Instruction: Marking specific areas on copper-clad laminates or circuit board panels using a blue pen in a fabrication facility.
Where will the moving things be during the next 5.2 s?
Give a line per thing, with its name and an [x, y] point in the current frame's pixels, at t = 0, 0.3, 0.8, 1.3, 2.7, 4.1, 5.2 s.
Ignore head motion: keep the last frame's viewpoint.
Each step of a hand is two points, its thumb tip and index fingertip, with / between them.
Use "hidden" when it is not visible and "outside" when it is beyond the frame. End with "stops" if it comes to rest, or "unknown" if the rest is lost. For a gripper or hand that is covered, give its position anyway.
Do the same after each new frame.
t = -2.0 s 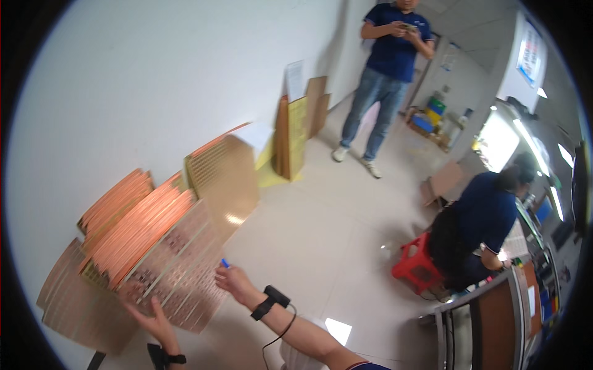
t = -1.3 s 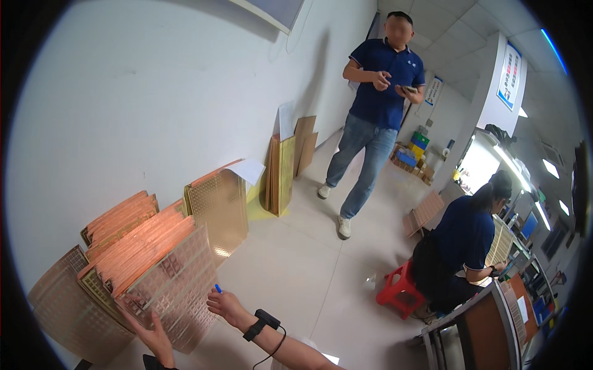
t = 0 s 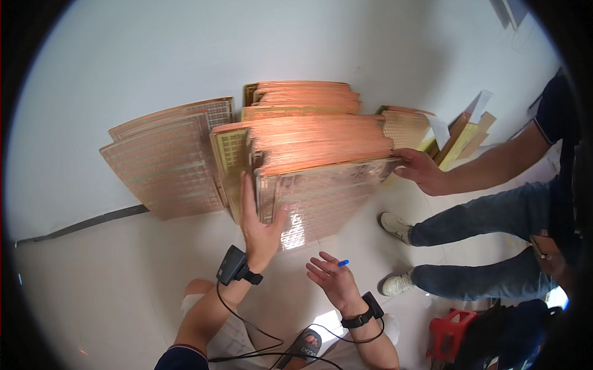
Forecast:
white pen with blue cap: [340, 265] [344, 257] [371, 247] [371, 243] [377, 221] [331, 257] [326, 254]
bunch of copper circuit panels: [320, 202] [320, 199] [323, 212] [331, 219] [326, 220] [387, 203] [387, 203]
left hand: [283, 205]/[247, 175] [281, 206]/[248, 179] [280, 217]/[245, 189] [280, 233]/[264, 218] [279, 231]/[263, 213] [272, 212]/[250, 190] [282, 210]/[251, 183]
right hand: [324, 263]/[320, 255] [331, 254]/[327, 247] [359, 239]/[357, 233] [364, 234]/[369, 226] [373, 220]/[376, 213] [319, 257]/[308, 255] [314, 255]/[305, 252]

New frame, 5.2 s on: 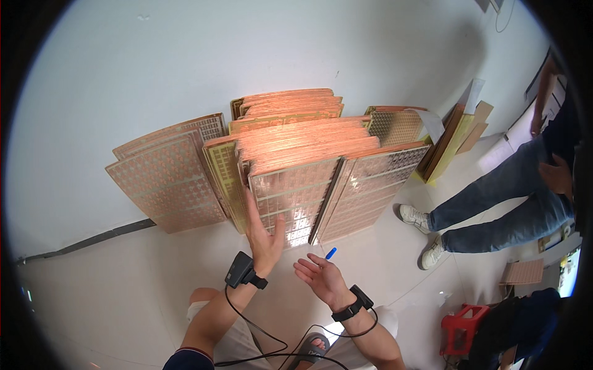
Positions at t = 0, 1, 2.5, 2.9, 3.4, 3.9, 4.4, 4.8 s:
white pen with blue cap: [328, 257] [320, 255] [311, 271] [310, 269] [304, 273] [298, 267] [299, 258] [302, 259]
right hand: [315, 259]/[307, 256] [310, 253]/[303, 252] [299, 270]/[293, 268] [298, 270]/[291, 268] [290, 273]/[286, 273] [293, 266]/[285, 264] [292, 260]/[284, 260] [293, 261]/[285, 259]

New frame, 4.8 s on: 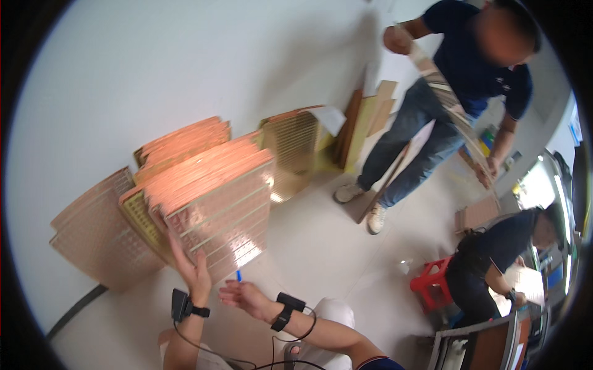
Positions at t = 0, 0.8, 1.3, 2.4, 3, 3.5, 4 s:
white pen with blue cap: [240, 278] [258, 273] [261, 278] [255, 280] [236, 291] [233, 316] [343, 352]
left hand: [199, 252]/[171, 230] [200, 251]/[171, 228] [201, 247]/[175, 229] [211, 242]/[180, 226] [195, 234]/[175, 218] [166, 321]/[159, 309] outside
right hand: [232, 282]/[225, 282] [244, 278]/[239, 278] [247, 282]/[243, 282] [242, 284]/[238, 283] [234, 295]/[234, 287] [230, 320]/[230, 311] [346, 356]/[347, 354]

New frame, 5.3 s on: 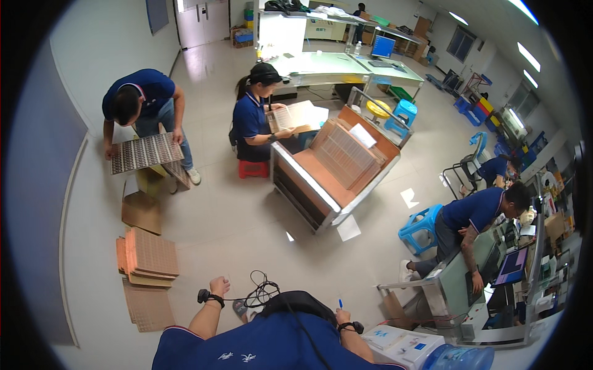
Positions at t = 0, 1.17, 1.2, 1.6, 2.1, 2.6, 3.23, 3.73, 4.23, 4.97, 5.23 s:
white pen with blue cap: [340, 304] [395, 248] [394, 246] [411, 212] [423, 180] [444, 155] [432, 136] [442, 139] [447, 142] [467, 154] [470, 159]
left hand: [225, 277]/[227, 279] [341, 201]/[341, 203] [342, 203]/[343, 204] [329, 224]/[330, 229] [377, 182]/[377, 185] [394, 164]/[394, 167] [406, 139]/[405, 142] [399, 132]/[398, 133] [417, 103]/[416, 103] [455, 124]/[455, 125] [473, 137]/[473, 137]
right hand: [334, 309]/[335, 311] [394, 248]/[392, 252] [393, 246]/[392, 251] [406, 210]/[406, 212] [422, 179]/[422, 180] [430, 166]/[432, 167] [430, 137]/[431, 138] [441, 139]/[440, 140] [445, 140]/[446, 142] [467, 153]/[465, 154] [471, 158]/[469, 160]

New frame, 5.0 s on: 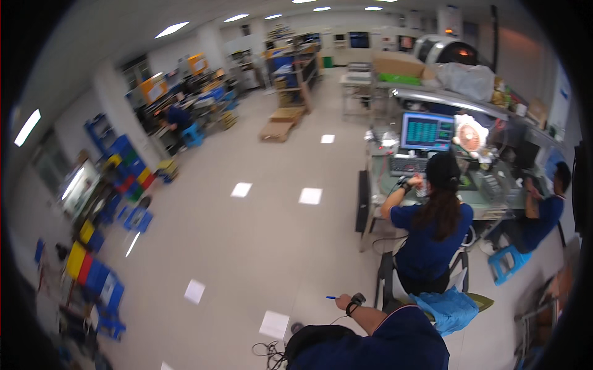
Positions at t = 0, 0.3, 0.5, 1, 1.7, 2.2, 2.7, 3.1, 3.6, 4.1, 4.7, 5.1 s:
white pen with blue cap: [335, 298] [338, 281] [341, 270] [310, 184] [332, 191] [327, 114] [340, 105] [345, 92] [349, 78] [358, 77] [372, 68] [375, 64]
left hand: [256, 368]/[256, 368] [215, 295]/[215, 294] [227, 234]/[225, 235] [234, 228]/[236, 230] [261, 120]/[259, 120] [264, 137]/[264, 139] [295, 94]/[294, 95] [297, 104]/[295, 106] [307, 94]/[306, 95] [325, 68]/[324, 68] [345, 61]/[345, 61] [362, 54]/[361, 54]
right hand: [335, 300]/[339, 301] [336, 280]/[340, 282] [338, 269]/[341, 274] [308, 182]/[309, 186] [324, 191]/[323, 193] [326, 112]/[326, 114] [339, 104]/[338, 105] [344, 91]/[344, 93] [350, 75]/[351, 77] [359, 76]/[359, 78] [373, 66]/[374, 69] [376, 64]/[378, 66]

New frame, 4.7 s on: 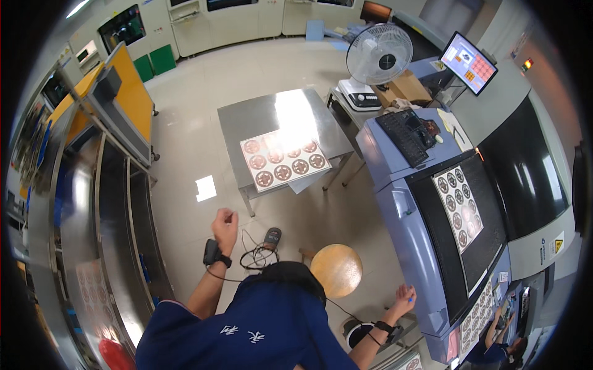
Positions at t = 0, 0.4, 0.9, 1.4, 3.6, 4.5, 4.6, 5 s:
white pen with blue cap: [409, 299] [437, 317] hidden hidden [443, 242] [439, 261] stops
white panel with twelve copper circles: [459, 208] [459, 208] [459, 208] [459, 198] [451, 196] [413, 186] stops
left hand: [235, 215]/[231, 215] [328, 158]/[328, 155] [445, 182]/[445, 176] [448, 196]/[446, 194] [444, 212]/[448, 204] [389, 187]/[387, 178] stops
right hand: [414, 290]/[412, 286] [441, 306]/[440, 308] [474, 239]/[477, 244] [460, 230]/[462, 230] [444, 233]/[453, 230] [437, 246]/[436, 245] stops

